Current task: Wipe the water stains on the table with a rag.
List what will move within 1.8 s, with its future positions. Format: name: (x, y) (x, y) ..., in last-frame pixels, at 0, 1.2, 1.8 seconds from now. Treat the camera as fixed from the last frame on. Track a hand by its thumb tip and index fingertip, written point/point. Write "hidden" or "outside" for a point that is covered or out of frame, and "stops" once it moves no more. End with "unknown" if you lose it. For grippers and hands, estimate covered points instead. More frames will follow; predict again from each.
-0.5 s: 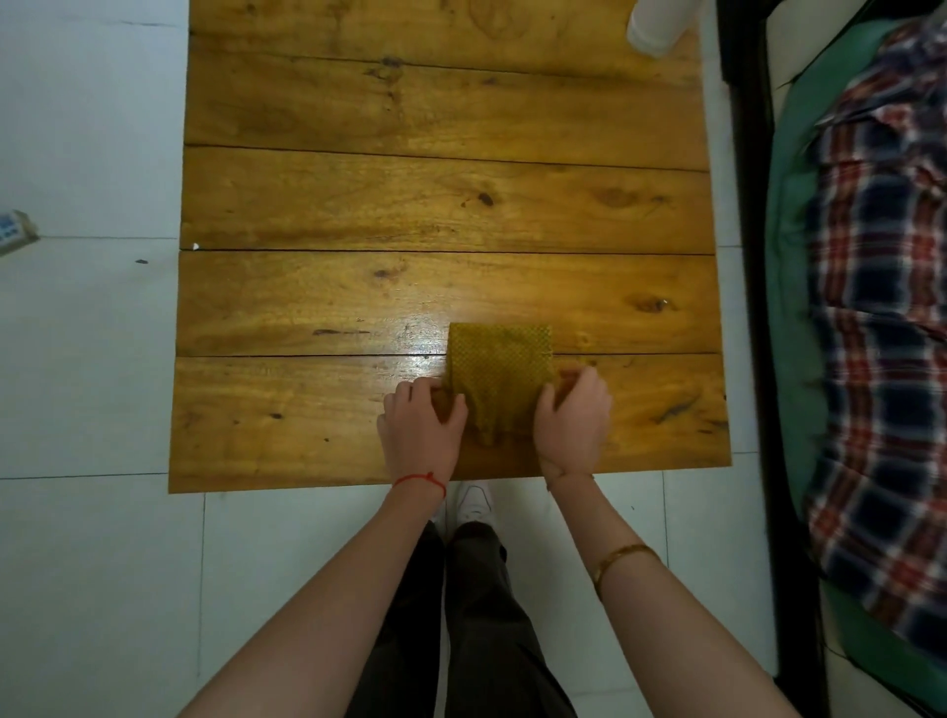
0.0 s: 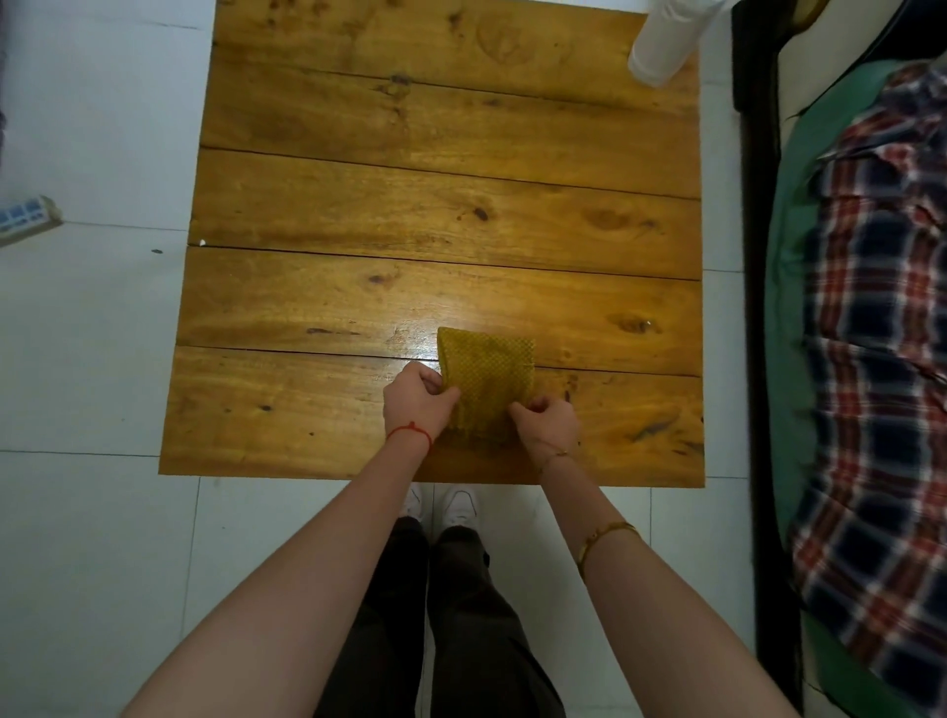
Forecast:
folded mustard-yellow rag: (485, 383) (310, 110) outside
left hand: (454, 389)/(442, 386) (260, 107)/(261, 103) (213, 26)/outside
right hand: (515, 405)/(520, 413) (346, 132)/(342, 102) (280, 8)/outside

